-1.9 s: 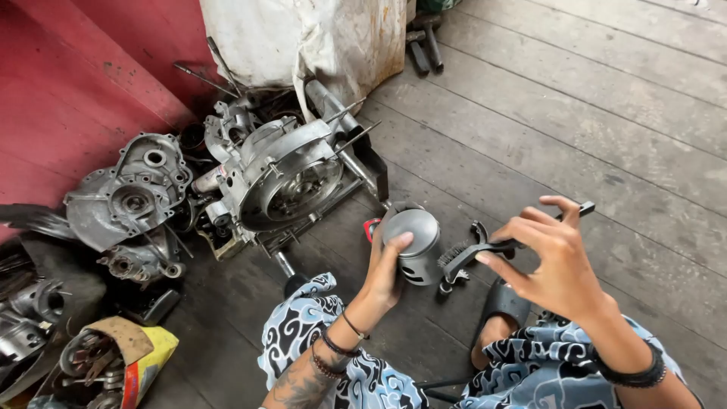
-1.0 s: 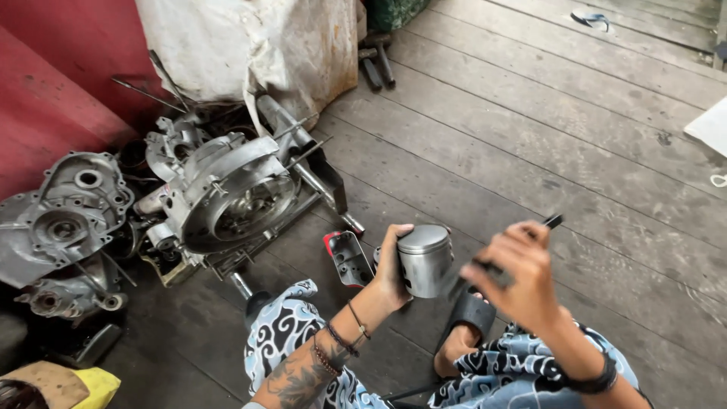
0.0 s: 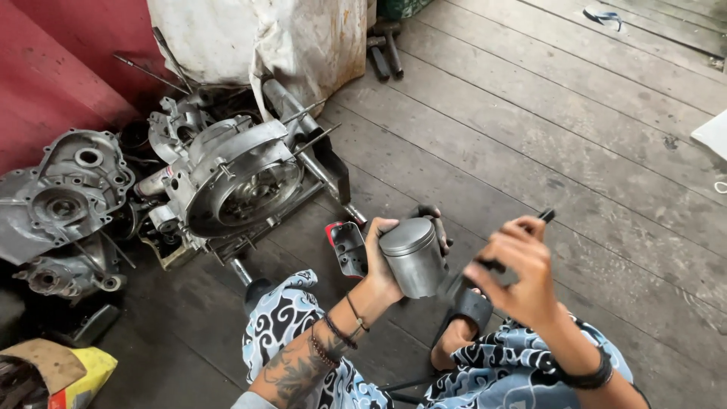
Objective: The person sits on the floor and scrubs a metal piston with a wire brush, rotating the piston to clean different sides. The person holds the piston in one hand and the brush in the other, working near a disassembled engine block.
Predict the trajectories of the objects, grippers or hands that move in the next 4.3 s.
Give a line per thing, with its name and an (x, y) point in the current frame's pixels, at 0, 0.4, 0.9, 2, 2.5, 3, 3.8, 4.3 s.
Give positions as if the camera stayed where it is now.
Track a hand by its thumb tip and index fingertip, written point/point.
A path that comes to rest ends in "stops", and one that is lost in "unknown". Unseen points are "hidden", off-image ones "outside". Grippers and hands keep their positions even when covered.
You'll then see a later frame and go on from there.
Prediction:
metal piston: (412, 257) (407, 269) (411, 279) (415, 268) (414, 271) (410, 265) (413, 266) (423, 270)
black wire brush: (495, 259) (488, 269) (490, 269) (515, 257) (497, 263) (509, 251) (538, 246) (511, 251)
left hand: (396, 222)/(438, 214) (389, 231)/(437, 225) (398, 240)/(444, 220) (408, 258)/(449, 228) (406, 262)/(447, 230) (390, 243)/(434, 217) (395, 232)/(439, 216) (412, 230)/(446, 241)
right hand: (463, 267)/(479, 272) (463, 274)/(475, 278) (463, 280)/(482, 284) (472, 253)/(491, 265) (466, 265)/(489, 276) (482, 245)/(493, 260) (516, 244)/(517, 248) (488, 254)/(490, 256)

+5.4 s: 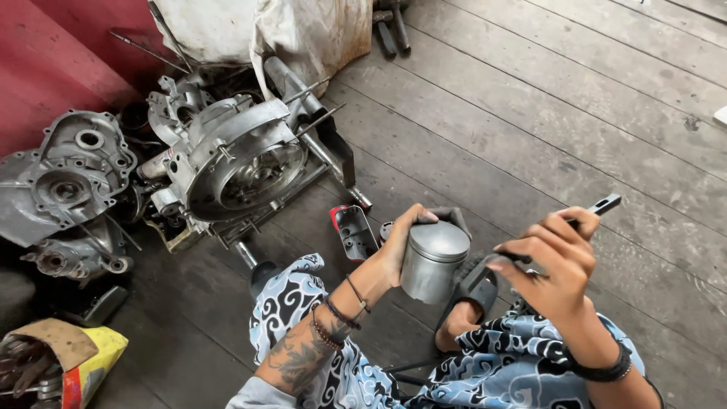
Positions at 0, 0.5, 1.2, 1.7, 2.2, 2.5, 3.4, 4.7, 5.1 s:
metal piston: (434, 261) (433, 261) (429, 263) (432, 266) (425, 268) (419, 232) (437, 252) (432, 249) (432, 247)
black wire brush: (532, 248) (513, 266) (520, 260) (511, 258) (544, 240) (517, 241) (509, 230) (513, 224) (499, 237)
left hand: (437, 217)/(462, 234) (436, 218)/(457, 235) (443, 202)/(462, 209) (425, 228)/(459, 212) (425, 219)/(460, 204) (420, 183)/(437, 200) (436, 219)/(453, 207) (437, 214)/(437, 195) (430, 218)/(443, 197)
right hand: (486, 263)/(502, 256) (460, 291)/(478, 278) (479, 277)/(489, 268) (487, 270)/(493, 264) (513, 239)/(517, 243) (549, 243)/(506, 243) (482, 247)/(492, 234) (477, 258)/(505, 227) (465, 276)/(495, 241)

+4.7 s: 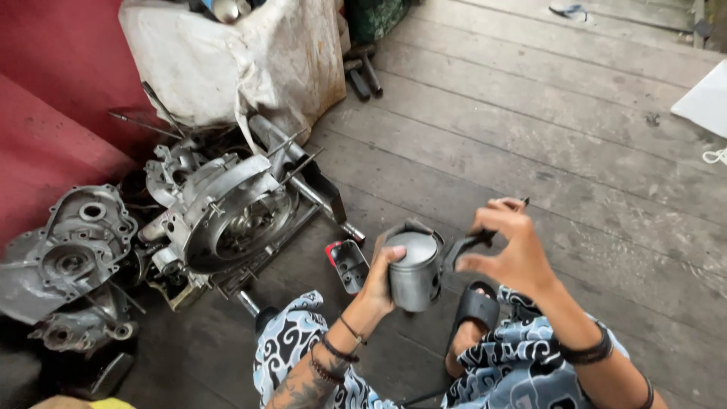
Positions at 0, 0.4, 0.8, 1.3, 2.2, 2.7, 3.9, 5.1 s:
metal piston: (415, 270) (412, 268) (414, 264) (414, 260) (428, 250) (424, 258) (423, 243) (416, 235)
black wire brush: (479, 236) (468, 250) (482, 233) (476, 250) (503, 231) (493, 249) (496, 242) (496, 240)
left hand: (413, 237)/(412, 220) (406, 242)/(417, 221) (413, 241)/(406, 215) (423, 235)/(396, 208) (434, 241)/(417, 202) (438, 231)/(413, 194) (435, 245)/(415, 201) (417, 226)/(393, 190)
right hand: (452, 273)/(475, 241) (442, 290)/(467, 254) (451, 260)/(482, 237) (433, 287)/(464, 256) (467, 261)/(497, 234) (458, 288)/(483, 253) (449, 274)/(484, 247) (443, 272)/(482, 247)

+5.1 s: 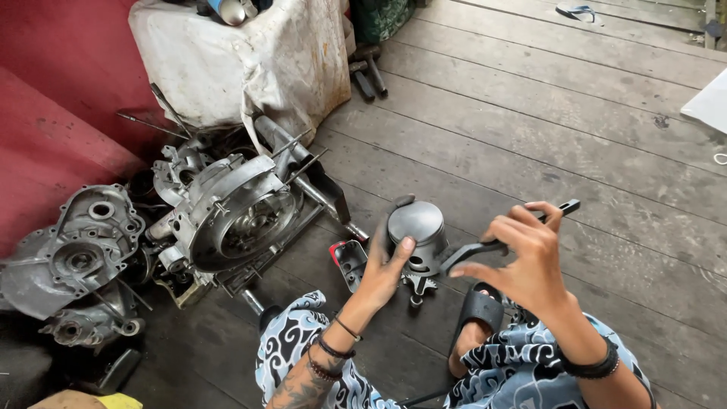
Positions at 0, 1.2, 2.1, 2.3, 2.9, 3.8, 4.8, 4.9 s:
metal piston: (419, 236) (442, 265) (457, 276) (455, 278) (455, 277) (450, 290) (446, 280) (447, 280)
black wire brush: (500, 242) (536, 238) (519, 252) (526, 245) (529, 243) (506, 271) (510, 260) (513, 252)
left hand: (420, 227)/(397, 191) (450, 294)/(434, 208) (446, 290)/(474, 248) (446, 287)/(473, 248) (438, 283)/(468, 245) (464, 274)/(466, 271) (452, 258)/(456, 253) (451, 259)/(456, 253)
right hand: (446, 274)/(485, 250) (517, 217)/(521, 211) (495, 237)/(497, 240) (501, 226)/(503, 225) (511, 220)/(514, 219) (474, 259)/(477, 249) (480, 246)/(482, 238) (489, 235)/(489, 230)

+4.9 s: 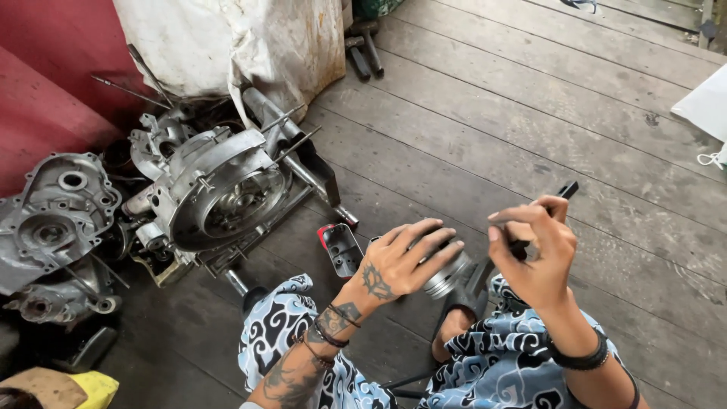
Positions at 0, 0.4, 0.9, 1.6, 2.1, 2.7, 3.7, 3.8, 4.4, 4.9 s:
metal piston: (445, 273) (421, 249) (441, 340) outside outside outside outside outside outside outside
black wire brush: (515, 247) (517, 232) (554, 328) outside outside outside outside outside outside outside
left hand: (451, 252)/(455, 245) (454, 278)/(433, 229) (407, 333)/(433, 308) outside/(461, 395) (411, 408)/(435, 379) outside outside outside outside outside
right hand: (490, 228)/(490, 222) (509, 208)/(502, 202) (554, 338)/(567, 340) outside outside outside outside outside outside outside

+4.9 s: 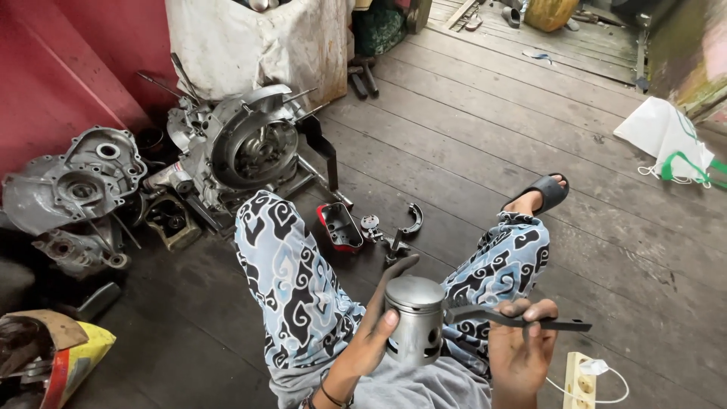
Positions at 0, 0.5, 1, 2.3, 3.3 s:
metal piston: (413, 318) (421, 317) (426, 314) (430, 303) (429, 307)
black wire brush: (513, 320) (521, 326) (531, 322) (506, 335) (500, 336)
left hand: (394, 311)/(413, 259) (404, 308)/(417, 261) (441, 346)/(414, 256) (449, 335)/(413, 256) (453, 338)/(426, 260)
right hand: (532, 325)/(529, 322) (538, 329)/(534, 324) (546, 326)/(542, 319) (514, 338)/(508, 331) (515, 340)/(505, 332)

